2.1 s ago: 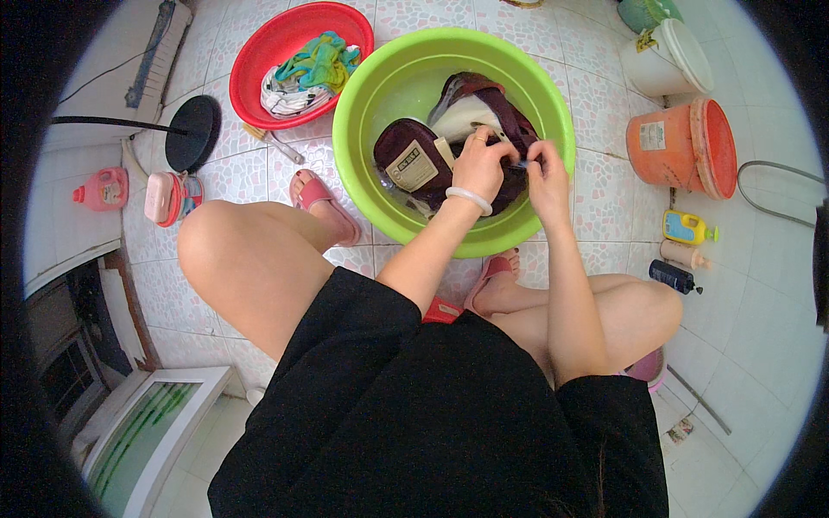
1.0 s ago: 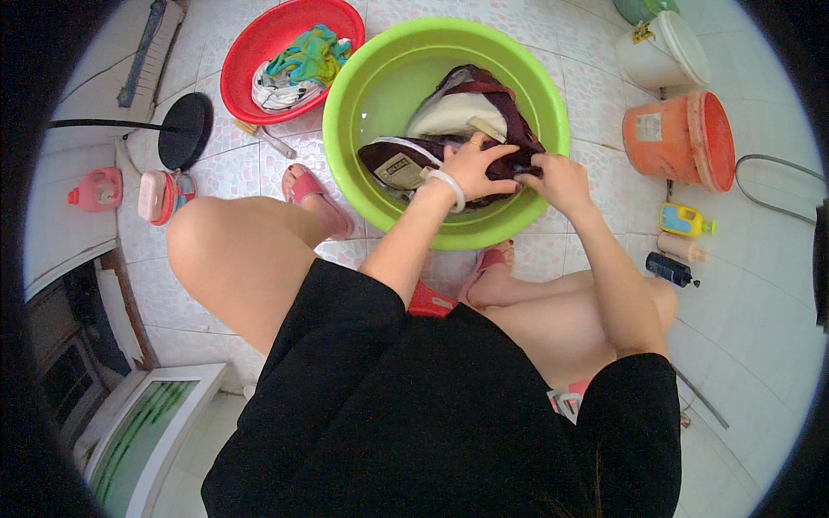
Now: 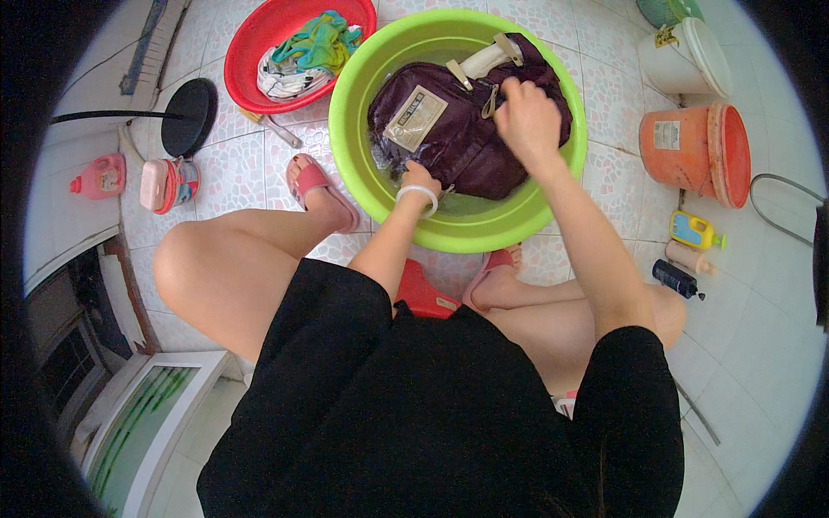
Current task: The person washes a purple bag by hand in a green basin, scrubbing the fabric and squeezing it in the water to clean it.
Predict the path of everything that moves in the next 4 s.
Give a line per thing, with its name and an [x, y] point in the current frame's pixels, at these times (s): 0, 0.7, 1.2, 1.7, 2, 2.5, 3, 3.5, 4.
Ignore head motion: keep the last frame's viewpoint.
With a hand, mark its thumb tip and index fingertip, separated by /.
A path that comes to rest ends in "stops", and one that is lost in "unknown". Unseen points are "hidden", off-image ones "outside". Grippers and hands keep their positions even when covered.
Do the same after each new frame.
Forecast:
left hand: [435, 183]/[410, 168] [451, 192]/[436, 158] [445, 178]/[438, 153] [441, 158]/[429, 143] [438, 161]/[434, 144] [483, 186]/[490, 177] [475, 180]/[485, 167] [468, 179]/[468, 177] [452, 160]/[465, 145]
right hand: [508, 104]/[511, 90] [466, 183]/[475, 184] [525, 103]/[527, 102] [469, 166]/[460, 160] [487, 183]/[482, 180] [527, 203]/[520, 201] [544, 202]/[537, 199] [517, 190]/[501, 184] [523, 133]/[519, 120]

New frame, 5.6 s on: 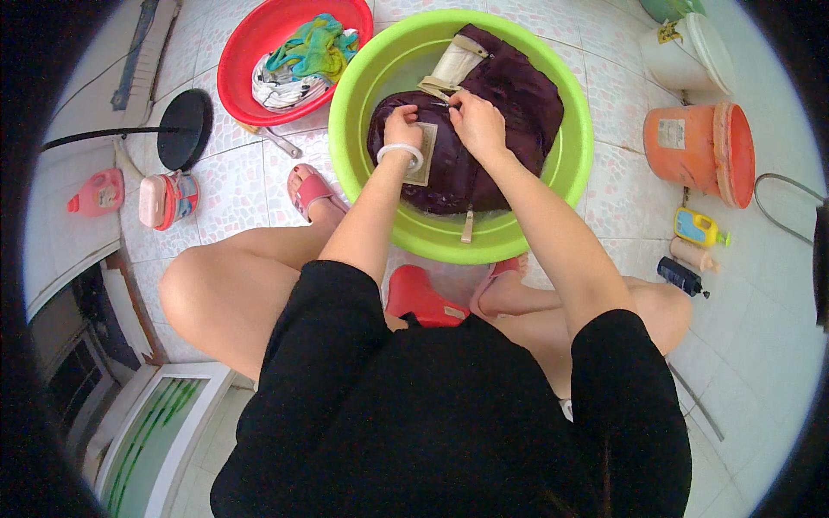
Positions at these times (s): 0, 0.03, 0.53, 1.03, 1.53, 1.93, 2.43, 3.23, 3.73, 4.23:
purple bag with cream trim: [469, 127] [470, 126] [459, 118] [467, 120] [481, 118] [484, 124] [482, 129] [486, 143] [491, 144] [490, 125]
left hand: [412, 126]/[413, 110] [414, 126]/[414, 110] [431, 124]/[432, 101] [451, 116]/[447, 104] [449, 110]/[447, 105] [457, 123]/[469, 113] [458, 150]/[477, 133] [489, 234]/[496, 219] [484, 193]/[482, 162] [479, 152]/[494, 124]
right hand: [453, 111]/[456, 104] [450, 108]/[455, 101] [450, 98]/[460, 92] [464, 99]/[468, 107] [531, 107]/[531, 114] [564, 135]/[572, 127] [610, 173]/[603, 168] [546, 216]/[528, 207] [549, 212]/[538, 206] [536, 176]/[528, 150]

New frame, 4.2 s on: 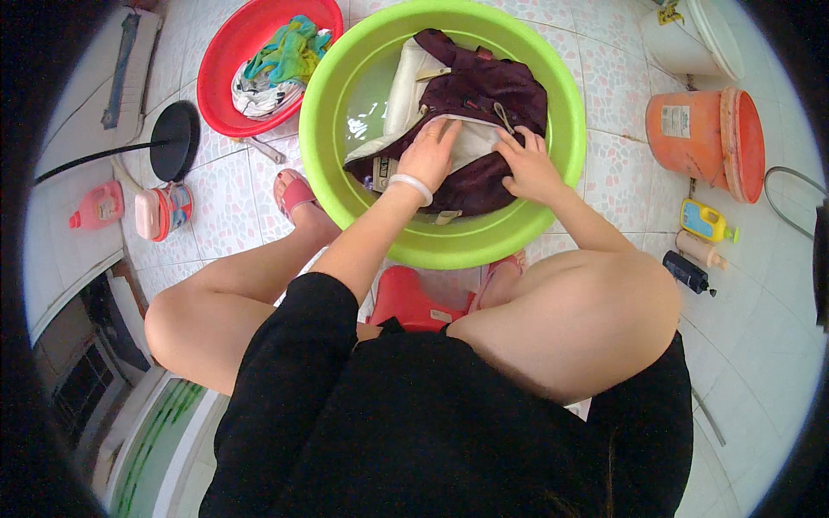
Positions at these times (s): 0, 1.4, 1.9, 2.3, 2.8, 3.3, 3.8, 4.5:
purple bag with cream trim: [456, 127] [442, 102] [422, 153] [387, 205] [390, 197] [407, 173] [414, 186] [415, 165]
left hand: [445, 158]/[459, 126] [436, 132]/[437, 113] [416, 191]/[416, 174] [358, 207]/[357, 185] [398, 187]/[394, 178] [402, 168]/[392, 165] [355, 167]/[351, 163] [449, 182]/[408, 149]
right hand: [511, 179]/[500, 151] [497, 122]/[485, 113] [502, 175]/[494, 175] [413, 236]/[385, 237] [401, 214]/[400, 183] [417, 199]/[432, 189] [468, 231]/[485, 219] [431, 258]/[433, 242]

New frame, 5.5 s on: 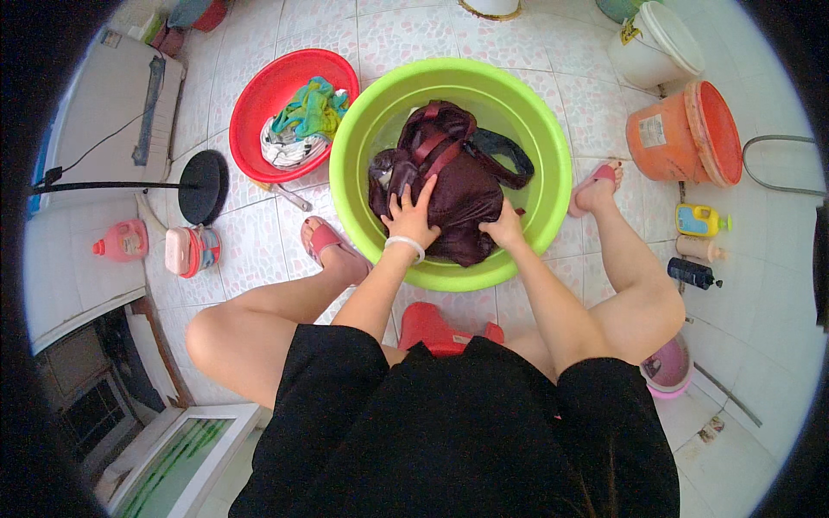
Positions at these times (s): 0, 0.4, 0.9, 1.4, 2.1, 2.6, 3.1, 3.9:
purple bag with cream trim: [447, 181] [462, 155] [459, 140] [453, 137] [457, 140] [455, 155] [445, 160] [439, 156]
left hand: [436, 231]/[435, 176] [433, 191]/[437, 166] [451, 181]/[447, 157] [448, 166]/[441, 144] [450, 165]/[447, 141] [443, 190]/[443, 167] [444, 192]/[437, 166] [435, 192]/[436, 163]
right hand: [482, 225]/[499, 196] [489, 181]/[496, 161] [483, 171]/[488, 130] [480, 160]/[477, 133] [484, 166]/[483, 133] [475, 172]/[480, 142] [421, 155]/[417, 144] [439, 158]/[436, 144]

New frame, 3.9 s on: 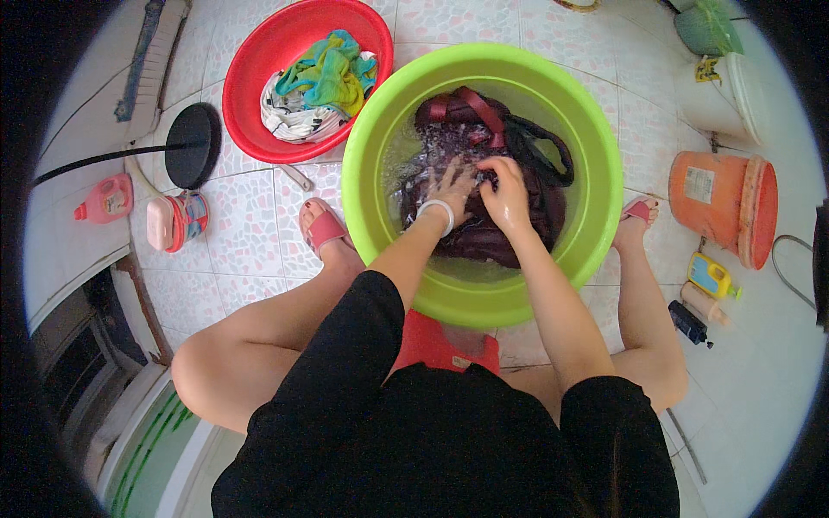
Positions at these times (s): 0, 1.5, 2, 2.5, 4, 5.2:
purple bag with cream trim: [482, 176] [593, 467] outside [537, 279] [507, 148] [540, 365]
left hand: [467, 216]/[474, 178] [574, 501]/[547, 413] unknown
right hand: [484, 184]/[484, 165] [700, 514]/[726, 437] unknown

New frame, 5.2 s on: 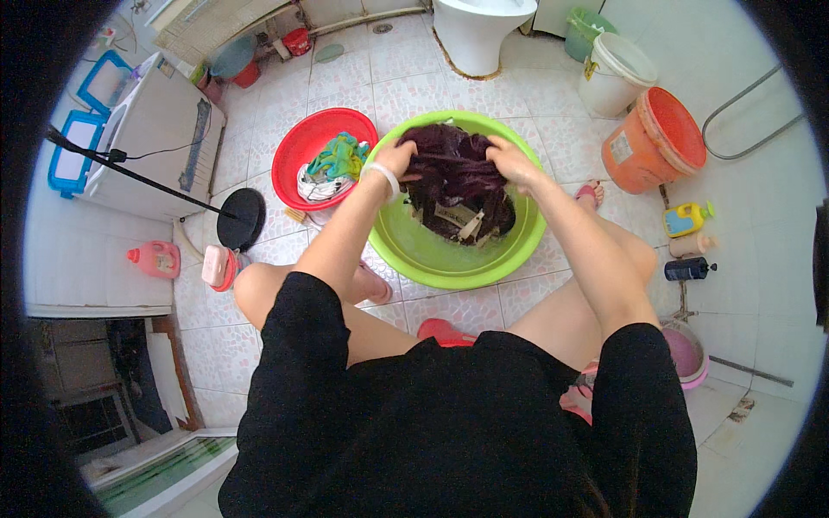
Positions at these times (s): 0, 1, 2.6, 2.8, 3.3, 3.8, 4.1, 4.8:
purple bag with cream trim: [455, 179] [460, 137] [453, 170] [454, 168] [457, 169] [461, 169] [455, 128] [451, 116]
left hand: [420, 148]/[423, 142] [405, 91]/[409, 99] [443, 181]/[440, 168] [445, 173]/[442, 161] [442, 149]/[432, 144] [416, 149]/[421, 137] [395, 80]/[404, 76] [455, 29]/[457, 36]
right hand: [492, 154]/[487, 140] [498, 87]/[502, 85] [465, 168]/[473, 163] [467, 165]/[472, 159] [470, 163]/[476, 159] [494, 150]/[500, 145] [488, 113]/[495, 79] [436, 92]/[458, 50]

